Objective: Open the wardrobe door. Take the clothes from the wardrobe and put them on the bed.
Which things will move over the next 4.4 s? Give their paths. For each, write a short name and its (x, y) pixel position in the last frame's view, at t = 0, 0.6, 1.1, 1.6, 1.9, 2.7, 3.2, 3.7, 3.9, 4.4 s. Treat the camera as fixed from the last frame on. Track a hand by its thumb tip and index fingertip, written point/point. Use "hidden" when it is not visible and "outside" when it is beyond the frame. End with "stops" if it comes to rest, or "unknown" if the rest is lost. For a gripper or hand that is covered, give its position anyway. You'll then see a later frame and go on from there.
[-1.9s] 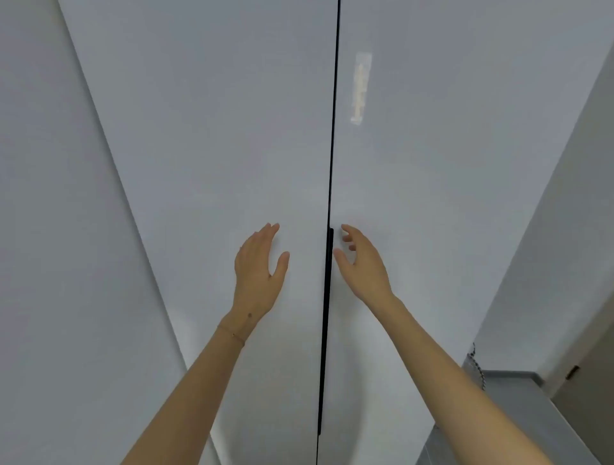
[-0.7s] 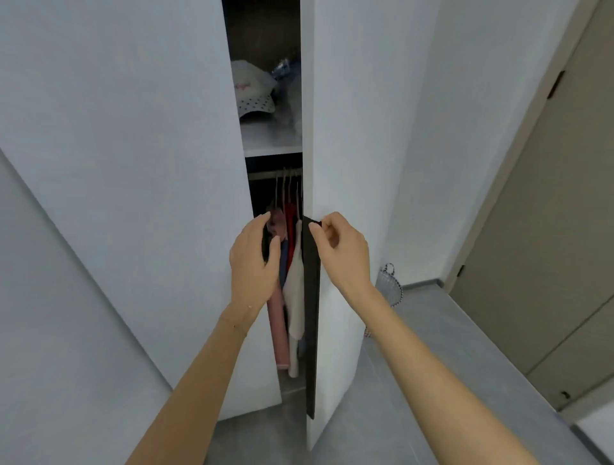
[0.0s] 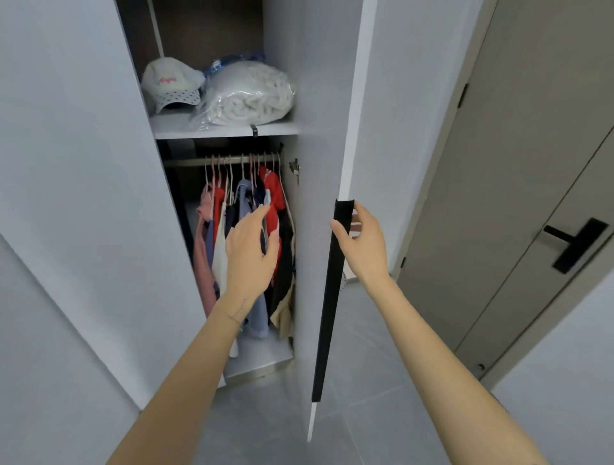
white wardrobe door with black handle: (321, 192) (323, 239) stops
plain white wardrobe door: (91, 201) (91, 201) (91, 201) (63, 174) (70, 191) outside outside stops
left hand: (274, 228)/(269, 202) (203, 229)/(195, 204) (165, 190)/(142, 169) (165, 158)/(119, 143) (160, 166)/(115, 146) outside (22, 252)/outside (130, 223)/(121, 206) (136, 222)/(128, 207) (141, 216)/(137, 202)
right hand: (333, 219)/(342, 203) (266, 222)/(273, 191) (207, 203)/(213, 179) (209, 184)/(210, 163) (199, 187)/(199, 168) (90, 264)/(94, 231) (121, 251)/(123, 222) (187, 222)/(188, 203) (188, 223)/(188, 206) (187, 217)/(202, 210)

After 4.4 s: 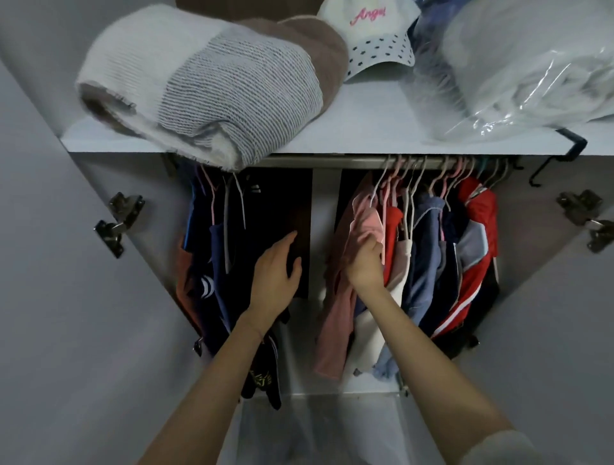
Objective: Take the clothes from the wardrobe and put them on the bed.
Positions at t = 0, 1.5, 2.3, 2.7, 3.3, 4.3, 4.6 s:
pink button shirt on hanger: (343, 283) (339, 298) (315, 320) (310, 325) (331, 316) (400, 397) outside
blue garment on pink hanger: (376, 290) (376, 290) (357, 270) (349, 274) (363, 266) (495, 413) outside
left hand: (298, 258)/(292, 231) (331, 223)/(338, 227) (305, 258)/(310, 263) (304, 255)/(307, 264) (321, 249)/(324, 253) (486, 433)/(464, 442) outside
right hand: (350, 254)/(369, 242) (356, 249)/(362, 261) (375, 246)/(382, 235) (366, 224)/(369, 238) (381, 227)/(382, 248) outside outside

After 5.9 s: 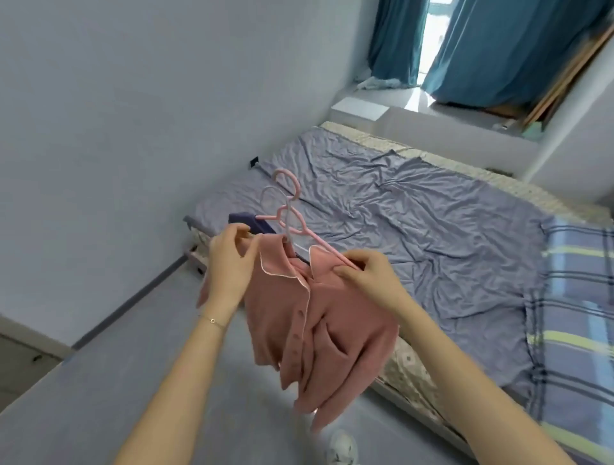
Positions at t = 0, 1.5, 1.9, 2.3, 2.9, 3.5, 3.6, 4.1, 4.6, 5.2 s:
pink button shirt on hanger: (307, 321) (390, 247) (386, 262) (383, 272) (368, 271) stops
blue garment on pink hanger: (251, 223) (407, 282) (404, 301) (404, 317) (401, 310) (401, 310) (401, 310) hidden hidden hidden
left hand: (260, 237)/(251, 231) (396, 193)/(392, 190) (399, 209)/(397, 209) (391, 222)/(394, 215) (370, 191)/(369, 182) (280, 265)/(261, 257) (263, 300)/(239, 296) outside unknown
right hand: (338, 271)/(330, 266) (438, 208)/(434, 204) (430, 220)/(429, 217) (422, 233)/(420, 227) (390, 197)/(390, 186) (307, 240)/(291, 224) (289, 265)/(269, 248) outside unknown

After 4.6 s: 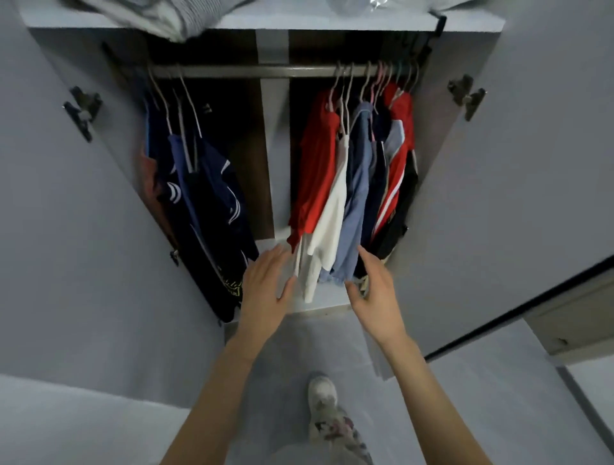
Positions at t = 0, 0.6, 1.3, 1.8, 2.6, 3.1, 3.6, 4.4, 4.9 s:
red shirt on hanger: (315, 173) (315, 173) (309, 169) (308, 177) (302, 189) (322, 186) (345, 195) (468, 338) outside
navy pants on hanger: (225, 201) (225, 201) (225, 201) (223, 202) (253, 219) (290, 221) (308, 241) (395, 355) outside
left hand: (291, 276)/(285, 251) (277, 195)/(266, 175) (251, 153)/(242, 134) (208, 135)/(194, 119) (237, 129)/(235, 128) (274, 117)/(273, 112) (316, 152)/(318, 149) (442, 277)/(442, 255) outside
right hand: (349, 280)/(356, 247) (320, 174)/(323, 147) (315, 124)/(327, 131) (320, 112)/(319, 119) (306, 128)/(306, 137) (313, 134)/(310, 140) (308, 175)/(329, 171) (463, 364)/(476, 357) outside

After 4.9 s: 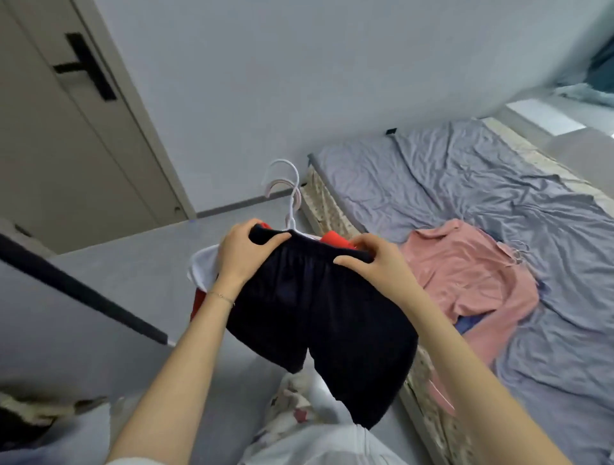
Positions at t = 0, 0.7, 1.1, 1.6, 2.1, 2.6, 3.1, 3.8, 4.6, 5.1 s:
red shirt on hanger: (333, 240) (549, 232) (454, 290) (431, 313) (429, 319) (429, 319) (429, 319) hidden hidden hidden
navy pants on hanger: (317, 312) (486, 232) (516, 244) (489, 273) (475, 277) (475, 277) (475, 277) hidden hidden hidden
left hand: (288, 232)/(270, 238) (532, 172)/(503, 176) (568, 191)/(539, 194) (540, 229)/(527, 229) (521, 215)/(529, 206) (486, 187)/(482, 176) (350, 180)/(340, 168) (29, 385)/outside outside unknown
right hand: (334, 259)/(344, 253) (563, 196)/(562, 215) (592, 214)/(592, 225) (553, 249)/(555, 253) (555, 237)/(561, 237) (517, 190)/(529, 184) (388, 176)/(385, 161) (103, 331)/(67, 314) outside outside

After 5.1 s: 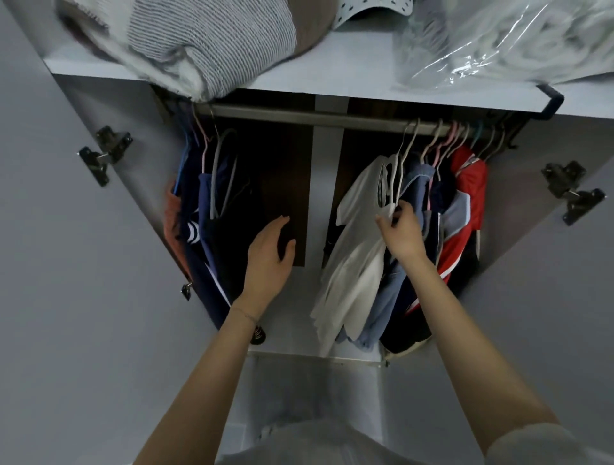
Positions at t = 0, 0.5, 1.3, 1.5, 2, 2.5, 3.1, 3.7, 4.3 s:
white T-shirt on hanger: (355, 249) (357, 249) (337, 270) (330, 271) (317, 280) (310, 271) (320, 293) (329, 329) (383, 433)
dark garment on cream hanger: (389, 264) (389, 264) (389, 264) (389, 264) (364, 238) (363, 242) (356, 292) (353, 374) outside
left hand: (291, 241)/(286, 218) (301, 217)/(303, 199) (339, 192)/(342, 183) (337, 185)/(340, 185) (327, 204)/(329, 204) (319, 199)/(322, 196) (332, 206)/(326, 208) (360, 212)/(353, 216) (459, 388)/(469, 385)
right hand: (377, 214)/(397, 201) (385, 206)/(387, 209) (345, 218)/(346, 220) (339, 223)/(340, 226) (393, 201)/(401, 199) (393, 192)/(385, 191) (353, 219)/(344, 226) (370, 257)/(373, 266) outside

